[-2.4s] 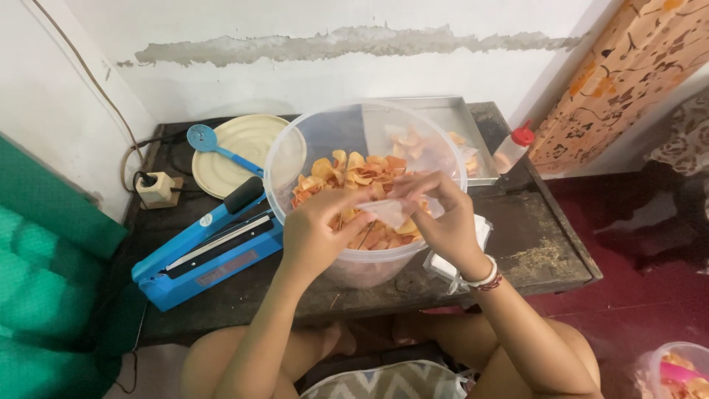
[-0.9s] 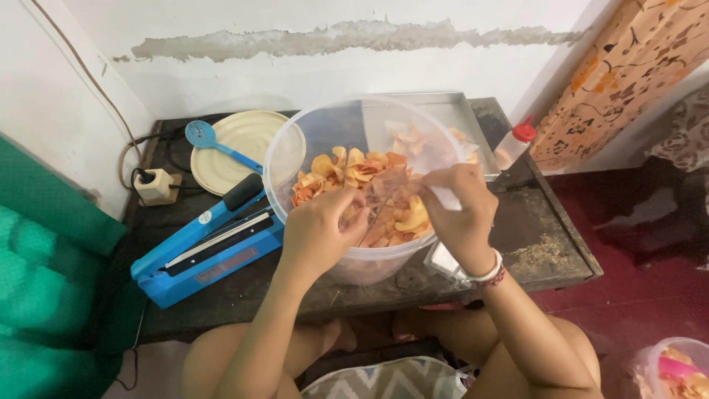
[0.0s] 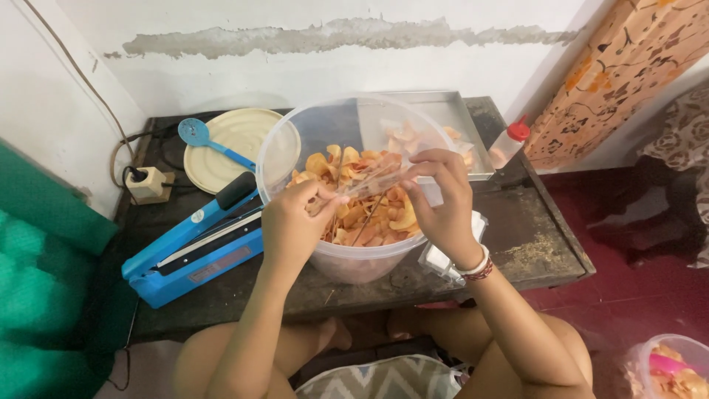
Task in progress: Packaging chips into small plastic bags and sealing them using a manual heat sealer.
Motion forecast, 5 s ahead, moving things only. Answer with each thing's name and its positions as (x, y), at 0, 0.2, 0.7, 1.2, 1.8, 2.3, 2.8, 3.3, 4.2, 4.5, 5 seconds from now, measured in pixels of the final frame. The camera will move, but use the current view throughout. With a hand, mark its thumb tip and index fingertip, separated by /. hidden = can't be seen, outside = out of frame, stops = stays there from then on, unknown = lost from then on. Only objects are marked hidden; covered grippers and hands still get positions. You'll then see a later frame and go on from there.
small clear plastic bag: (374, 183) (373, 183) (374, 196) (380, 198) (379, 199) (379, 190) (376, 189) (366, 187) (362, 190) (362, 187) (368, 195)
left hand: (341, 201)/(327, 203) (344, 203)/(330, 204) (347, 205)/(336, 203) (352, 208)/(344, 203) (348, 205)/(351, 188) (344, 193)/(347, 189) (338, 190)/(347, 187) (336, 203)/(336, 170) (332, 194)/(336, 171) stops
right hand: (399, 178)/(406, 177) (391, 185)/(397, 175) (378, 212)/(379, 199) (377, 232)/(368, 208) (373, 228)/(369, 212) (380, 221)/(368, 208) (389, 214)/(376, 200) (388, 220)/(372, 186) (385, 227)/(372, 205) (385, 226)/(371, 187) (378, 236)/(374, 208)

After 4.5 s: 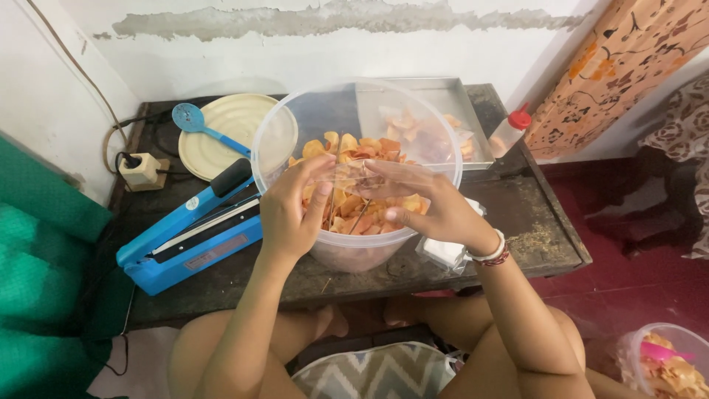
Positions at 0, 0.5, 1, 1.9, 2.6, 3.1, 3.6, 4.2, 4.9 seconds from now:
small clear plastic bag: (360, 174) (366, 182) (363, 173) (366, 178) (365, 172) (365, 177) (365, 179) (364, 179) (363, 194)
left hand: (329, 180)/(333, 157) (335, 180)/(337, 161) (342, 182)/(333, 153) (344, 185)/(340, 167) (340, 183)/(339, 161) (341, 187)/(341, 165) (341, 186)/(342, 170) (339, 187)/(342, 169) (352, 198)/(343, 159)
right hand: (383, 214)/(369, 173) (377, 224)/(372, 195) (375, 212)/(376, 186) (368, 210)/(384, 194) (369, 208)/(373, 178) (369, 210)/(389, 200) (371, 209)/(391, 201) (373, 209)/(393, 203) (368, 216)/(367, 199)

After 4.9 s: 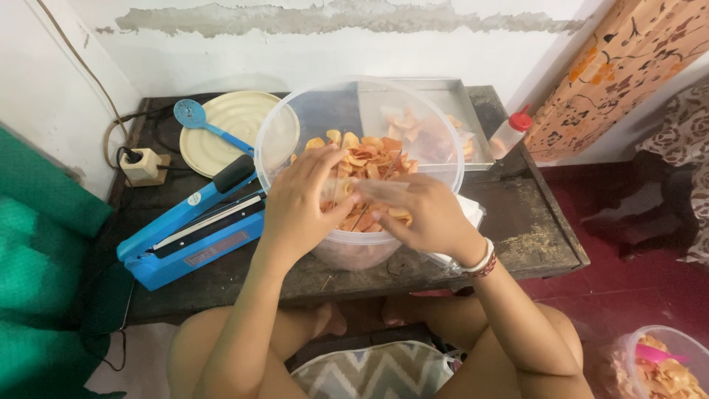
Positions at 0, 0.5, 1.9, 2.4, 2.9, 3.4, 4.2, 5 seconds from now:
small clear plastic bag: (367, 192) (375, 196) (374, 183) (374, 199) (364, 194) (307, 148) (318, 145) (313, 146)
left hand: (355, 195)/(348, 156) (355, 202)/(357, 181) (352, 196)/(353, 175) (359, 209)/(368, 173) (350, 206)/(357, 163) (315, 162)/(294, 130) (325, 170)/(307, 135) (326, 170)/(307, 135)
right hand: (372, 213)/(371, 197) (376, 208)/(361, 197) (398, 208)/(384, 190) (381, 230)/(370, 216) (388, 225)/(373, 217) (372, 209)/(375, 204) (409, 171)/(407, 151) (398, 182)/(392, 162)

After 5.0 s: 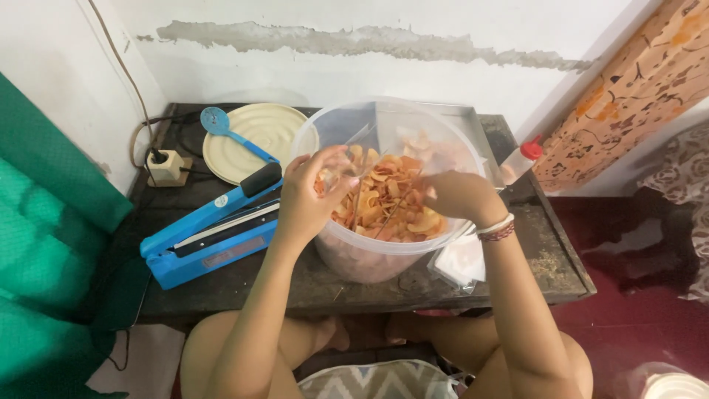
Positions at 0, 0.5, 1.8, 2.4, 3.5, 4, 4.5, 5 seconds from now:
metal tongs: (373, 209) (373, 209) (373, 209) (361, 196) (384, 148) (370, 195) (383, 163) (374, 106)
right hand: (419, 197)/(413, 179) (390, 203)/(376, 167) (392, 242)/(375, 236) (374, 220)/(359, 205) (375, 131)/(385, 100) (355, 183)/(341, 149) (362, 151)/(347, 133) (372, 102)/(380, 84)

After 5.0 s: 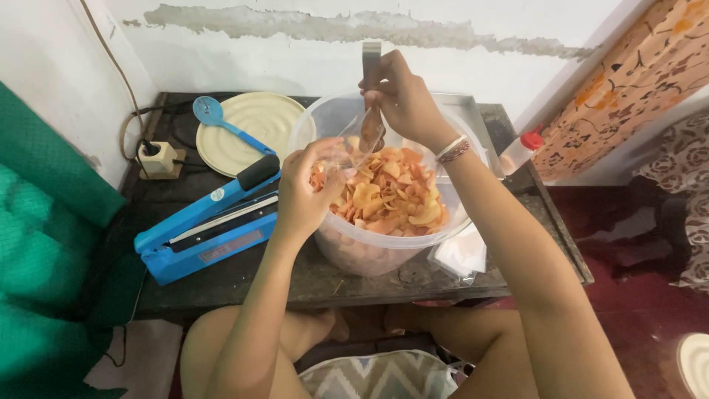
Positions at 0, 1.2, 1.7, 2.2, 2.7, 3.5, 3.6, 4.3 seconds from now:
small clear plastic bag: (346, 151) (359, 165) (361, 167) (358, 171) (360, 165) stops
metal tongs: (372, 98) (553, 135) (518, 157) (494, 158) (508, 155) (498, 158) (480, 166) (448, 176)
clump of yellow chips: hidden (421, 142) (417, 160) (403, 163) (419, 146) hidden hidden hidden
left hand: (346, 178)/(341, 143) (352, 188)/(349, 158) stops
right hand: (369, 94)/(379, 74) (603, 131)/(605, 116) (571, 150)/(555, 140) (545, 150)/(525, 146) (559, 151)/(541, 144) (508, 151)/(527, 124) (486, 163)/(499, 136) (436, 178)/(449, 158)

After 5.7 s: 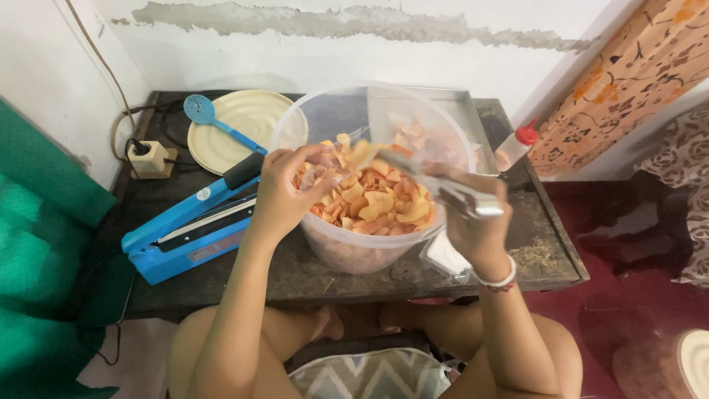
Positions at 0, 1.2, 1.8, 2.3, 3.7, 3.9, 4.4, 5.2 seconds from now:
small clear plastic bag: (338, 158) (338, 158) (339, 158) (339, 155) (337, 162) (334, 164) (332, 171) (323, 175)
metal tongs: (438, 183) (456, 257) (525, 199) (455, 172) (448, 138) (443, 143) (565, 87) (455, 63)
large yellow chip: (363, 154) (375, 135) (347, 155) (348, 153) (343, 162) (341, 163) hidden hidden
curled yellow chip: hidden hidden hidden hidden hidden hidden (411, 125) (363, 147)
right hand: (428, 184)/(441, 176) (450, 293)/(494, 293) (536, 216)/(613, 203) (453, 171)/(471, 136) (443, 136)/(468, 113) (441, 140)/(464, 116) (599, 75)/(612, 71) (519, 7)/(531, 10)

